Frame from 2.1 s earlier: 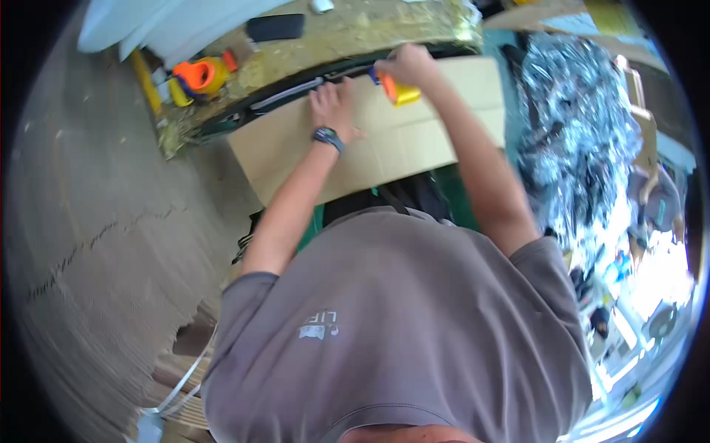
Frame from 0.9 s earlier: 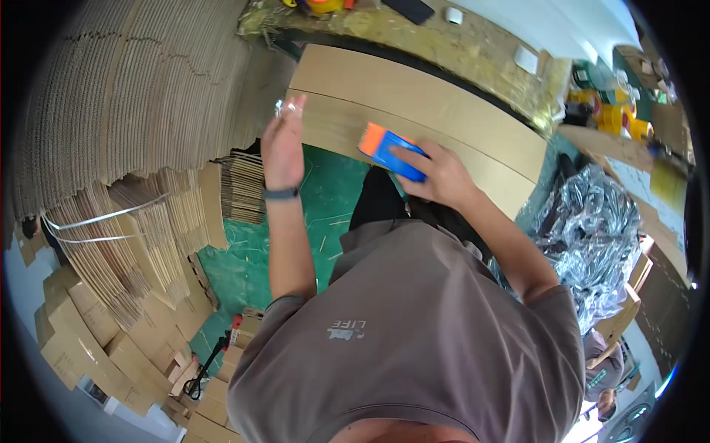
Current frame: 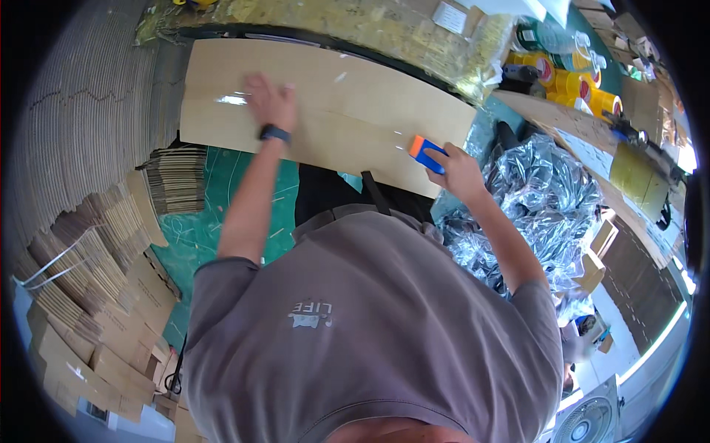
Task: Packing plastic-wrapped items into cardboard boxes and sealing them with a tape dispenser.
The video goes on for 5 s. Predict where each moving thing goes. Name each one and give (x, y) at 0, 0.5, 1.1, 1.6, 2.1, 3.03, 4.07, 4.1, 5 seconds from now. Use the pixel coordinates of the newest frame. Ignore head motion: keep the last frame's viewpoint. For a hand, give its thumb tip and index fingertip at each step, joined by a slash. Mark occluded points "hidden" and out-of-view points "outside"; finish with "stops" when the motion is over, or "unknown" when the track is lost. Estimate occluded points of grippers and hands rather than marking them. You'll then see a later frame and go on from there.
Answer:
orange and blue tape dispenser: (429, 154) (462, 170) (392, 129) (460, 167) (449, 89) (394, 26) stops
small white label: (449, 17) (449, 17) (449, 17) (449, 17) (449, 17) (387, 62) (455, 201) (456, 202) (396, 154)
yellow label backing paper: hidden hidden hidden hidden hidden hidden (452, 196) (452, 195) (449, 151)
left hand: (289, 84)/(256, 73) (388, 124)/(358, 100) (338, 110)/(315, 92) (332, 110)/(309, 92) (324, 112)/(299, 93) (332, 110)/(341, 99) (440, 192)/(435, 170) (445, 195)/(440, 175) (385, 158)/(382, 153)
right hand: (430, 168)/(426, 150) (466, 184)/(466, 168) (405, 146)/(405, 126) (457, 173)/(457, 159) (453, 107)/(456, 87) (395, 84)/(403, 76) (447, 216)/(447, 220) (452, 218)/(453, 222) (442, 157)/(449, 153)

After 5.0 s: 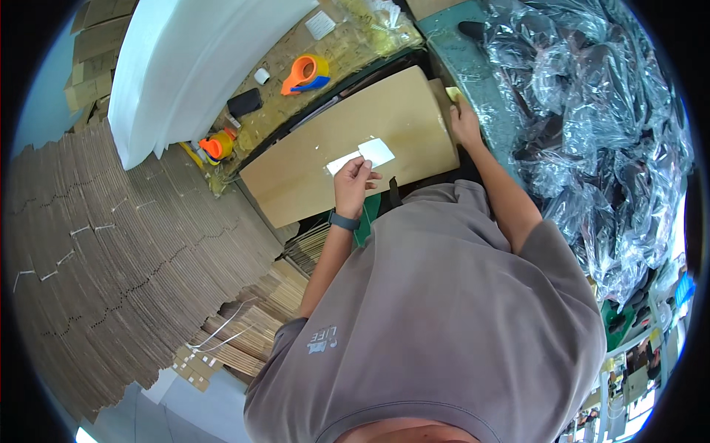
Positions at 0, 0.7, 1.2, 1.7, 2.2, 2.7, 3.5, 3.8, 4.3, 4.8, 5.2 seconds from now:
long cardboard box: (349, 150) (349, 150) (349, 150) (347, 158) (346, 157) (378, 223) (444, 313) (456, 311) (439, 308) stops
small white label: (376, 152) (443, 113) hidden hidden hidden hidden hidden hidden hidden hidden hidden
long folding cardboard box: hidden hidden hidden hidden (238, 364) (238, 364) (238, 364) (238, 364) (250, 378) (299, 350) (350, 294)
left hand: (368, 162)/(370, 159) (423, 129)/(434, 116) (396, 189)/(379, 167) (257, 196)/(253, 210) (265, 212)/(276, 215) (372, 309)/(389, 303) (496, 338)/(504, 332) (475, 327)/(478, 328) (347, 377)/(343, 368) (376, 332)/(373, 322) (351, 332)/(347, 318)
right hand: (451, 104)/(459, 94) (442, 108)/(435, 112) (416, 74)/(422, 75) (427, 108)/(450, 112) (440, 84)/(459, 74) (318, 139)/(333, 107) (389, 356)/(378, 348) (326, 388)/(316, 399) (282, 382)/(279, 382) (297, 366)/(288, 349) (376, 250)/(355, 249)

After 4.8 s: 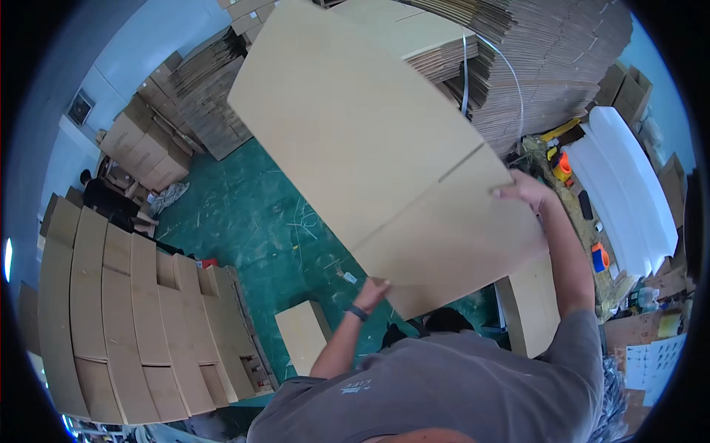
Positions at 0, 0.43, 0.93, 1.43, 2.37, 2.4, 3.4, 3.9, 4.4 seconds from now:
long folding cardboard box: (388, 161) (503, 267) (528, 259) (537, 267) (538, 261) (538, 261) (559, 259) (548, 263) (552, 261)
left hand: (391, 281)/(390, 273) (415, 251)/(421, 245) (478, 209)/(458, 191) (476, 187)/(467, 181) (525, 186)/(527, 170) (533, 195)/(535, 177) (529, 219)/(535, 185) (539, 222)/(531, 217) (561, 238)/(574, 214)
right hand: (498, 186)/(489, 175) (590, 303)/(586, 288) (596, 311)/(589, 305) (611, 310)/(617, 319) (585, 313)/(599, 295) (584, 313)/(598, 295) (619, 250)/(629, 233) (600, 302)/(601, 294) (592, 256)/(597, 243)

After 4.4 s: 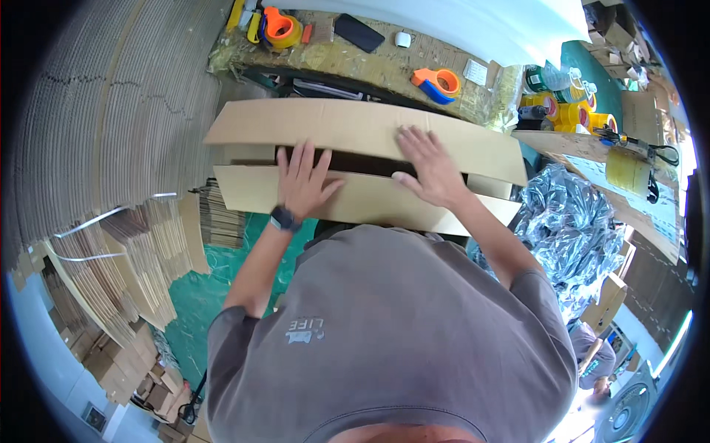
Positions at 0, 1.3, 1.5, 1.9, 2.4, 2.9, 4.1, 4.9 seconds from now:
orange and blue tape dispenser: (438, 85) (382, 134) (371, 267) (400, 250) (351, 233) (267, 164) (505, 191) (496, 113)
left hand: (336, 175)/(321, 143) (351, 167)/(360, 127) (353, 163)/(361, 124) (348, 168)/(353, 134) (276, 248)/(286, 212) (221, 154)/(221, 158) (429, 150)/(405, 126) (242, 137)/(224, 144)
right hand: (404, 164)/(401, 136) (376, 119)/(392, 119) (360, 274)/(374, 261) (397, 250)/(408, 234) (372, 257)/(351, 234) (269, 177)/(263, 163) (503, 198)/(500, 184) (507, 179)/(505, 191)

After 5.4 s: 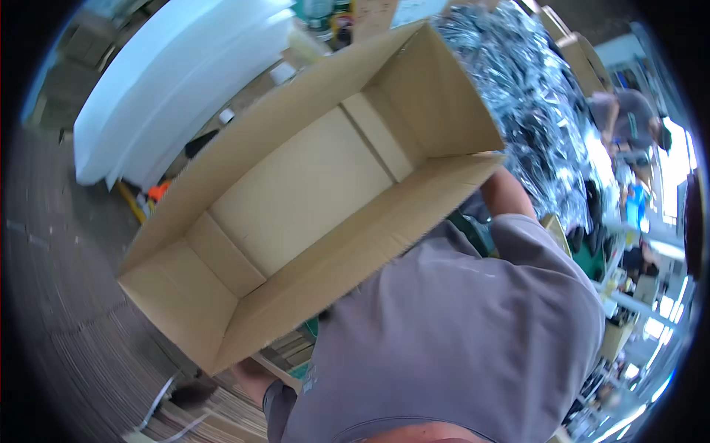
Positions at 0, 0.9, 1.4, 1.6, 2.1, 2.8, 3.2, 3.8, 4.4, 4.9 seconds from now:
long folding cardboard box: (311, 194) (301, 161) (301, 161) (301, 161) (301, 161) (296, 159) (326, 156) (333, 153) stops
plastic-wrapped black saddle: hidden (506, 143) (468, 67) (446, 78) (244, 208) (240, 230) (246, 228) stops
plastic-wrapped black saddle: hidden hidden (565, 159) (565, 140) (289, 179) (272, 205) stops
plastic-wrapped black saddle: hidden hidden hidden hidden hidden hidden hidden (471, 113) (417, 122) (308, 150)
plastic-wrapped black saddle: hidden hidden hidden hidden hidden hidden hidden (558, 137) (532, 108) (560, 101)
left hand: (195, 343)/(201, 325) (483, 176)/(476, 180) (471, 110)/(466, 111) (458, 125)/(436, 117) (264, 226)/(251, 229) (257, 241)/(234, 245) (335, 168)/(312, 156) (468, 142)/(449, 127) (452, 168)/(435, 156) (339, 193)/(327, 177)
right hand: (469, 117)/(453, 120) (498, 160)/(511, 160) (572, 173)/(577, 156) (573, 161)/(569, 158) (301, 159)/(299, 158) (388, 124)/(385, 104) (380, 141)/(386, 117) (564, 141)/(567, 133) (550, 137)/(555, 126) (565, 120)/(565, 118)

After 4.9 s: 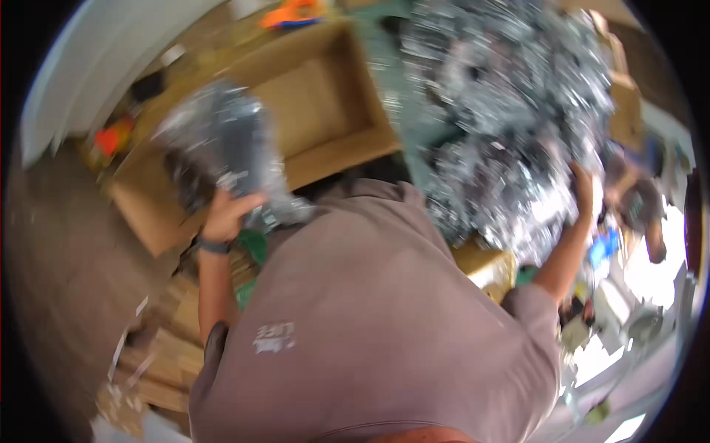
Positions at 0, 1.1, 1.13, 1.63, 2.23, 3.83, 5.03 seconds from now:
plastic-wrapped black saddle: (189, 183) (189, 183) (189, 183) (189, 183) (189, 183) (189, 183) (177, 172)
plastic-wrapped black saddle: (577, 138) (265, 116) stops
plastic-wrapped black saddle: hidden hidden hidden (532, 237) (560, 243) (303, 96) (292, 118)
plastic-wrapped black saddle: hidden hidden hidden hidden hidden (349, 127) (314, 99)
left hand: (257, 204)/(253, 171) (372, 167)/(366, 138) (400, 172)/(399, 145) (568, 215)/(578, 205) (540, 227)/(525, 247) (309, 129)/(302, 129) (193, 172)/(166, 188)
right hand: (571, 161)/(572, 157) (526, 233)/(540, 225) (532, 243)/(542, 232) (525, 258)/(527, 259) (550, 265)/(550, 262) (422, 152)/(398, 108) (306, 108)/(320, 89)

